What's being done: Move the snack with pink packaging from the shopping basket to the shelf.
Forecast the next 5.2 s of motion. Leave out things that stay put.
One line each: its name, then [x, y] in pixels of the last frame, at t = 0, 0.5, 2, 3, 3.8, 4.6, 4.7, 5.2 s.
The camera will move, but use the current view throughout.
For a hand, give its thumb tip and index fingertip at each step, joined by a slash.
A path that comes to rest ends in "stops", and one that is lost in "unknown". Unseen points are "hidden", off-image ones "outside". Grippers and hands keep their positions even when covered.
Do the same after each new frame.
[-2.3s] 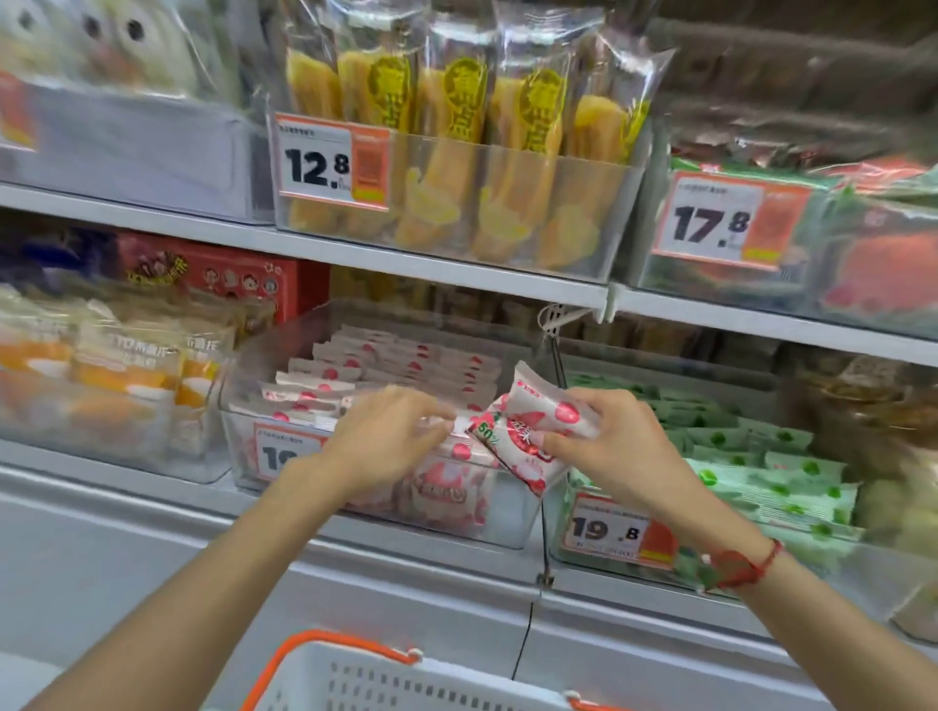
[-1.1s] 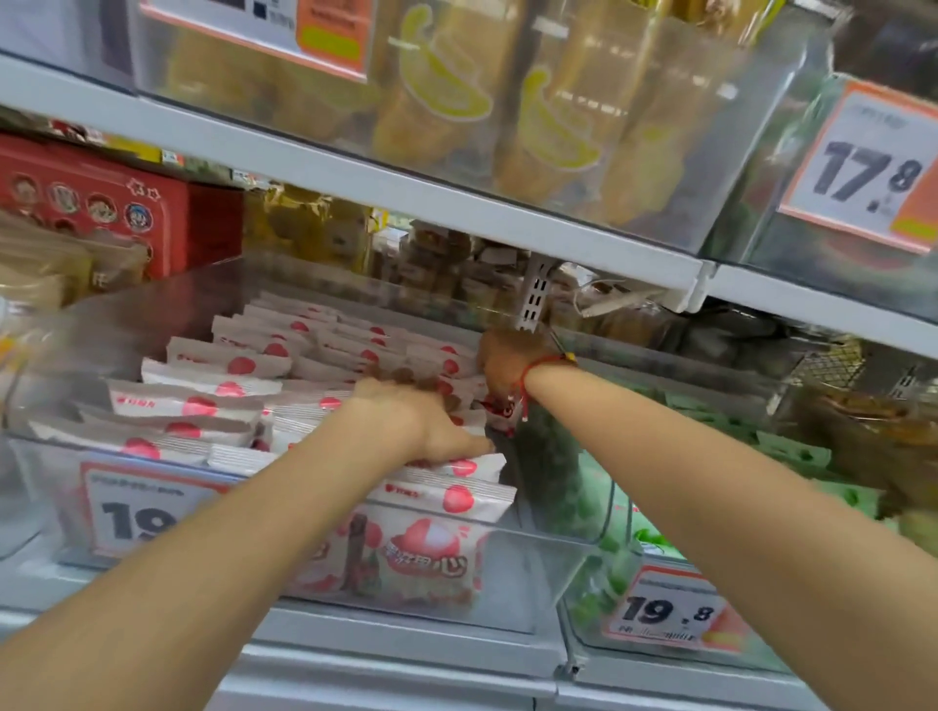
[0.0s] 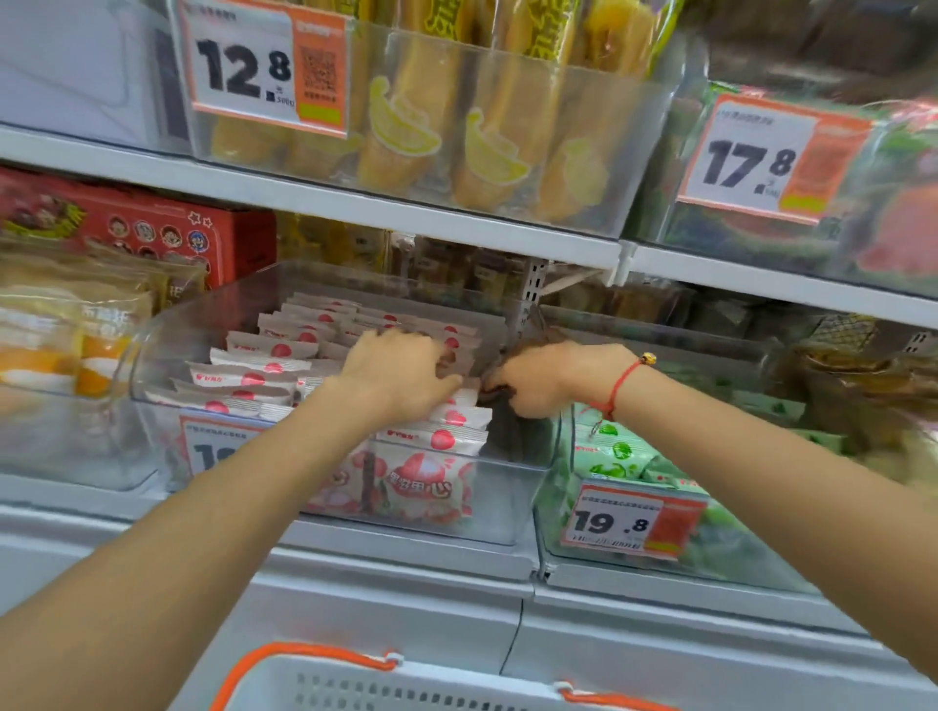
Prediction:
pink snack packet: hidden hidden outside [477, 314] [500, 408] [499, 387] [497, 387] [491, 388]
left hand: [468, 369]/[442, 367] [405, 580]/[416, 577] [374, 657]/outside [476, 321]/[452, 335] [491, 409]/[467, 394] [454, 396]/[444, 399] [453, 397]/[442, 405] [465, 387]/[441, 405]
right hand: [512, 398]/[481, 391] [454, 600]/[446, 600] outside [534, 355]/[538, 333] [499, 376]/[494, 371] [481, 379]/[494, 340] [489, 339]/[502, 320] [499, 367]/[496, 355]

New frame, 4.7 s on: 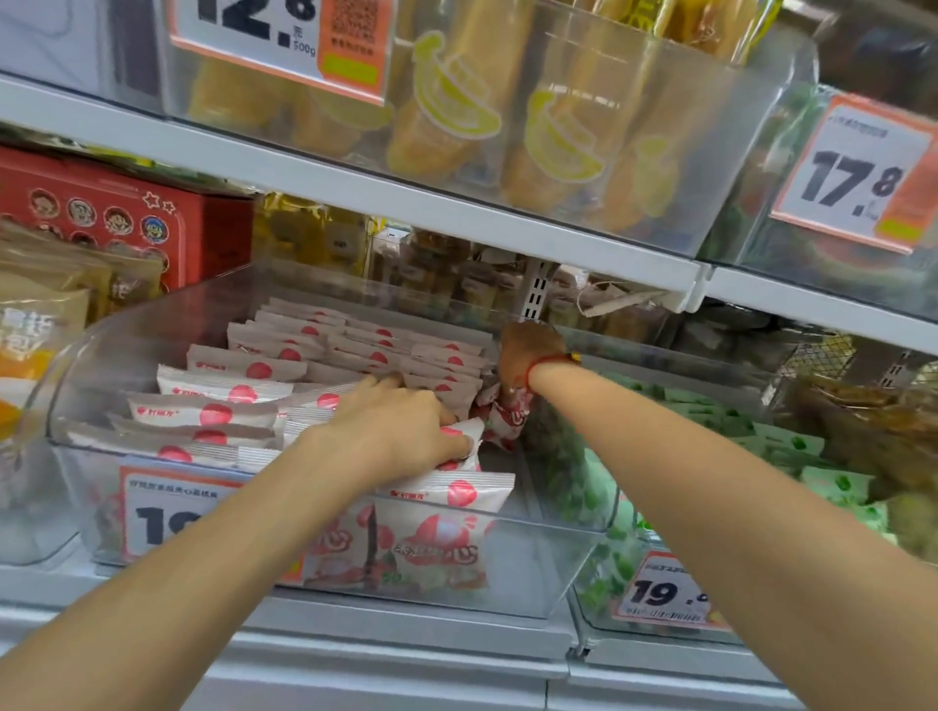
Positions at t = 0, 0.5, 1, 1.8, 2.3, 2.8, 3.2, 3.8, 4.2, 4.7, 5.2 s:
pink snack packet: hidden hidden hidden hidden outside [522, 708] [563, 407] [510, 418] [509, 428] [503, 410] [504, 411]
left hand: [474, 429]/[456, 436] [489, 418]/[457, 437] [460, 519]/[461, 526] outside outside [522, 692]/[489, 656] [512, 439]/[480, 419] [492, 438]/[469, 399] stops
right hand: [502, 360]/[514, 338] [519, 392]/[513, 378] [518, 566]/[513, 567] outside outside outside/[499, 610] [580, 404]/[582, 393] [505, 383]/[507, 366] [489, 390]/[491, 369] [503, 389]/[497, 359] [523, 432]/[503, 430]

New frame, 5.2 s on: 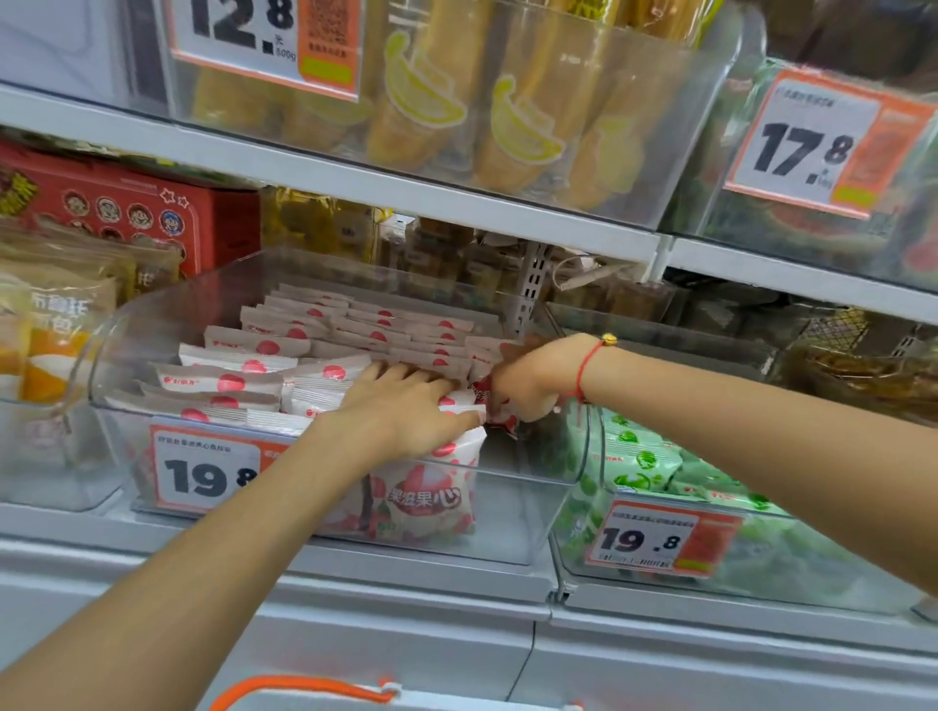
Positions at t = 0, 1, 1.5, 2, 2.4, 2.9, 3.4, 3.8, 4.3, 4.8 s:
pink snack packet: outside outside outside outside outside [576, 386] [504, 390] [498, 408] [496, 400] [493, 384]
left hand: [483, 405]/[464, 373] [417, 660]/[423, 679] outside outside outside/[450, 698] [508, 429]/[484, 393] [487, 418]/[474, 398] [491, 415]/[478, 389] [492, 417]/[471, 372] [462, 650]/[468, 648]
right hand: [512, 403]/[496, 403] outside outside outside outside [559, 387]/[563, 380] [490, 366]/[496, 361] [492, 398]/[493, 364] [518, 359]/[511, 348] [541, 689]/[558, 693]

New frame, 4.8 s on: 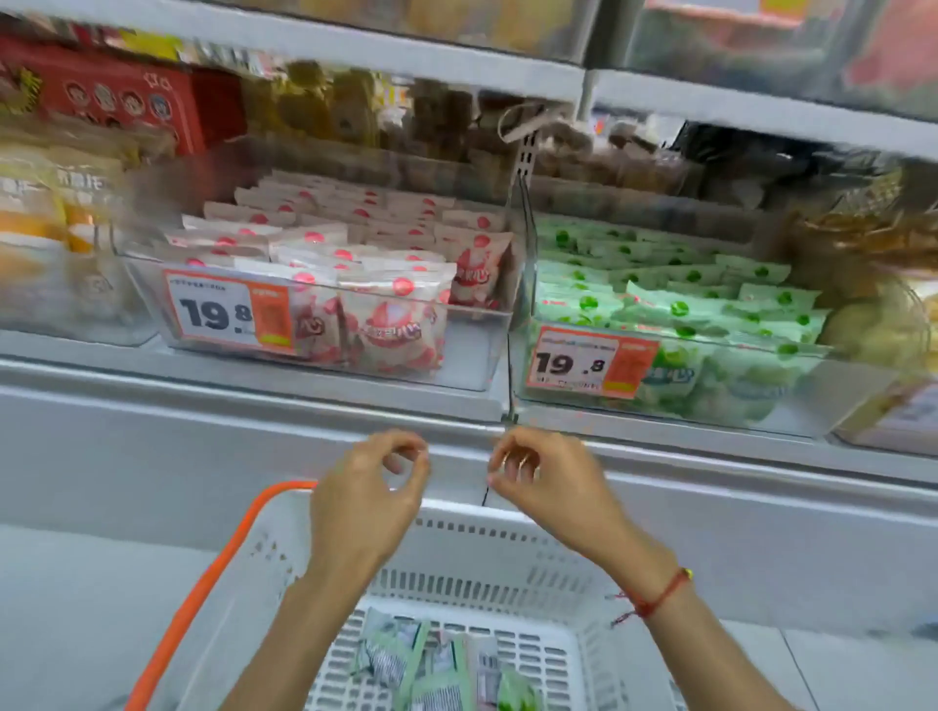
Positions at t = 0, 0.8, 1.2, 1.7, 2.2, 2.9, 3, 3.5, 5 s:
pink snack packet: [484, 667] [484, 667] [468, 665] [488, 572] [481, 315] [469, 263] [471, 286] [467, 279] [478, 303]
left hand: [424, 453]/[428, 450] outside [322, 703]/[311, 697] [476, 565]/[476, 591] [378, 295]/[393, 330] [435, 271]/[430, 270] [435, 272]/[430, 268] [439, 270]/[434, 263] outside
right hand: [486, 481]/[493, 477] outside/[474, 677] outside/[474, 657] [503, 568]/[480, 559] [480, 330]/[489, 337] [462, 216]/[466, 208] [454, 255]/[458, 246] [470, 224]/[462, 220] outside

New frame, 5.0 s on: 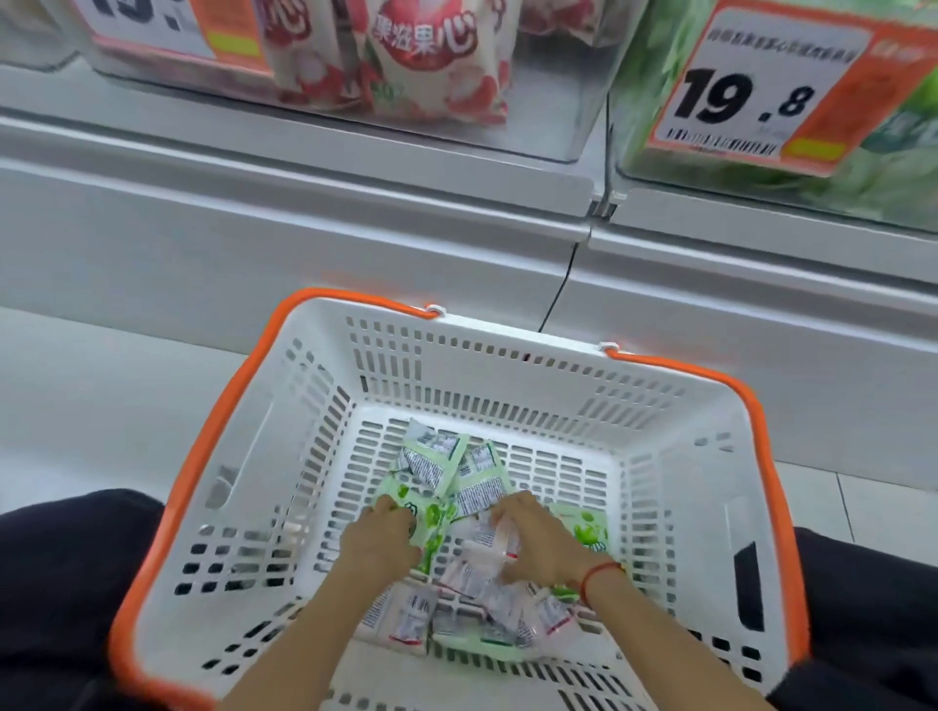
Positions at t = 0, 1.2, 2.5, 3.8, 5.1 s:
pink snack packet: [490, 540] outside outside [553, 28] hidden
pink snack packet: [478, 585] hidden hidden [483, 500] outside
left hand: [419, 543]/[413, 514] outside outside [475, 507]/[478, 497] outside
right hand: [493, 576]/[489, 523] outside outside [490, 503]/[482, 515] outside

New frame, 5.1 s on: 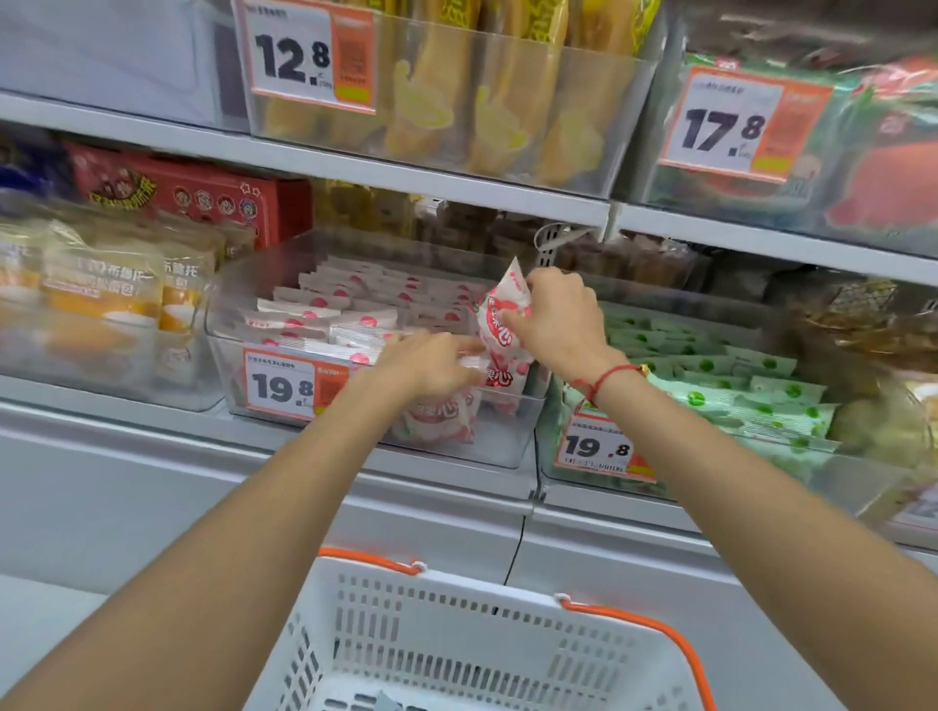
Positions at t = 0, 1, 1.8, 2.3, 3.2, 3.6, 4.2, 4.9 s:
pink snack packet: [504, 334] [497, 365] [502, 379] [502, 379] [502, 379] [502, 379] [502, 379] hidden
pink snack packet: hidden hidden hidden outside [529, 660] [518, 506] [499, 339] [496, 378]
left hand: [482, 366]/[486, 338] [455, 370]/[466, 361] [446, 394]/[445, 393] outside [494, 638]/[488, 634] [495, 508]/[476, 504] [456, 377]/[462, 356] [461, 353]/[453, 364]
right hand: [502, 305]/[527, 303] [490, 354]/[490, 320] [518, 420]/[509, 404] outside unknown

